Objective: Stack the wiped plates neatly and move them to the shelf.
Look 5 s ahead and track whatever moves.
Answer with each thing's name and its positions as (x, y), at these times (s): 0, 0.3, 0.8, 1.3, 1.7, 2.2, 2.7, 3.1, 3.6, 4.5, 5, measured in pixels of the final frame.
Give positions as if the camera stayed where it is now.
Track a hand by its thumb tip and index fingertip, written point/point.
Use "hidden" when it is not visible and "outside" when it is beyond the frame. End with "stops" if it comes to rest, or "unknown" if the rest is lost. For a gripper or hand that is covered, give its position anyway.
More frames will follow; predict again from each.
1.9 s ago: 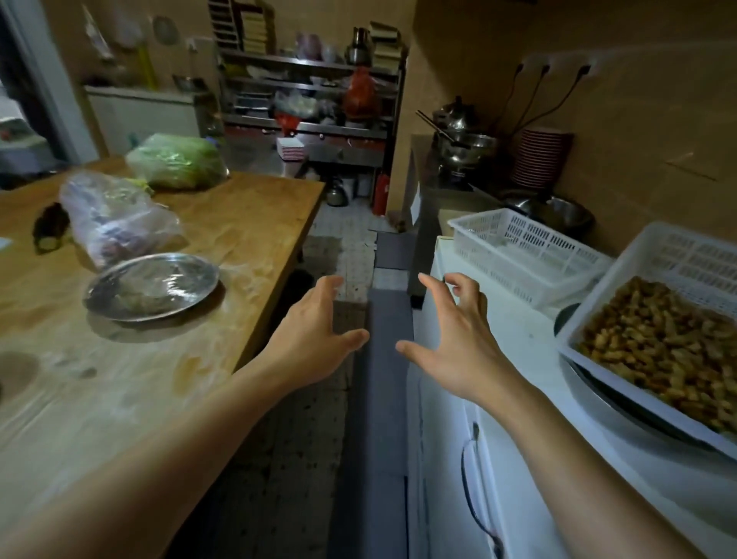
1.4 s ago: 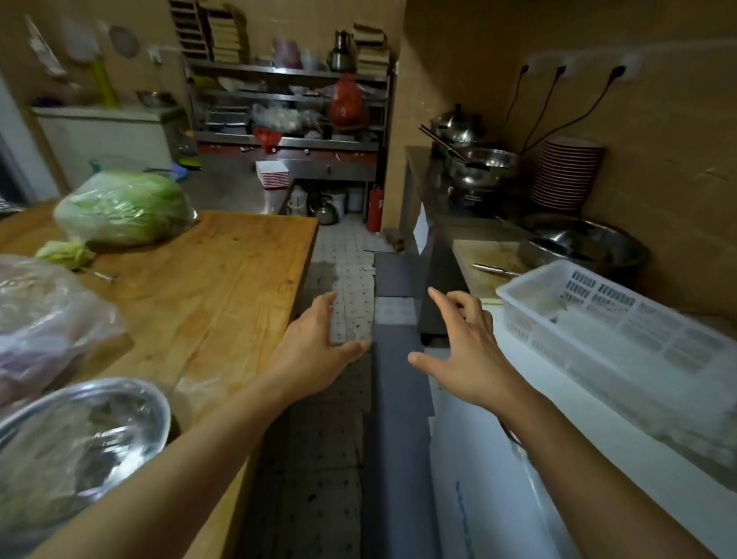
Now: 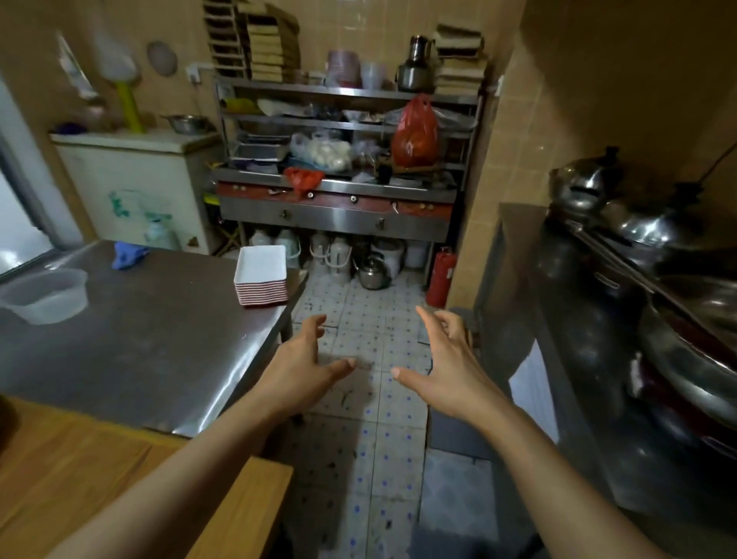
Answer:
stack of red and white rectangular plates: (261, 274) (261, 274) (261, 274) (263, 269) (264, 275) (267, 279) (267, 274) (250, 247) (212, 223) (86, 550) hidden
left hand: (354, 357)/(327, 309) (331, 286)/(311, 269) (270, 256)/(245, 254) (242, 268)/(227, 271) (243, 278)/(246, 274) (254, 285)/(248, 270) (256, 277)/(249, 260) (243, 254)/(228, 235) (227, 238)/(195, 216) outside unknown
right hand: (387, 363)/(416, 299) (356, 283)/(368, 245) (296, 262)/(303, 235) (269, 270)/(286, 255) (273, 273)/(284, 261) (280, 279)/(282, 263) (280, 280)/(280, 260) (269, 254)/(264, 231) (246, 227)/(222, 207) (205, 448)/(47, 460) unknown

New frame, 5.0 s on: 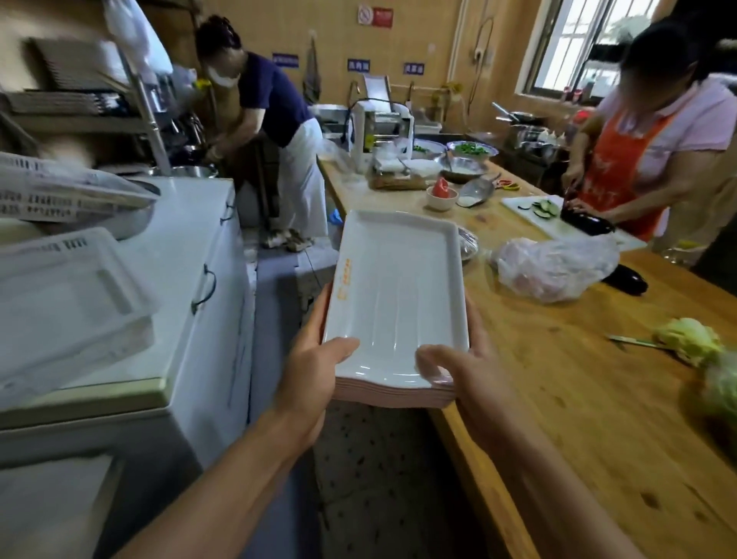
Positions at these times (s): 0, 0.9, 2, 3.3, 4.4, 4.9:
stack of red and white rectangular plates: (396, 303) (288, 179) (249, 114) (217, 90) (184, 64) (149, 49)
left hand: (356, 338)/(356, 280) (270, 198)/(260, 171) (242, 125)/(231, 108) (216, 99)/(203, 88) (185, 71)/(170, 61) (151, 55)/(137, 43)
right hand: (414, 351)/(447, 281) (304, 200)/(307, 165) (261, 131)/(263, 107) (231, 102)/(222, 85) (196, 72)/(184, 59) (158, 53)/(146, 44)

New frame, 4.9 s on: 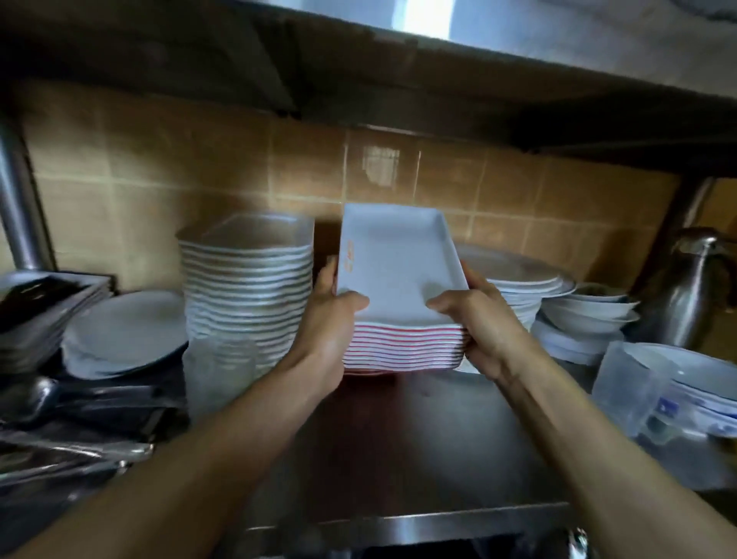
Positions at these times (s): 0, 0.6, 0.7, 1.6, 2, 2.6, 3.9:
stack of red and white rectangular plates: (401, 284) (382, 269) (381, 270) (379, 270) (380, 267) (374, 256) (376, 254)
left hand: (363, 304)/(357, 256) (350, 272)/(347, 245) (348, 270)/(347, 247) (350, 266)/(360, 274) (379, 323)/(365, 229) (352, 296)/(362, 245) (357, 294)/(369, 237)
right hand: (431, 308)/(424, 264) (411, 276)/(402, 259) (409, 275)/(402, 261) (397, 311)/(397, 259) (402, 306)/(401, 253) (393, 295)/(388, 241) (393, 294)/(387, 238)

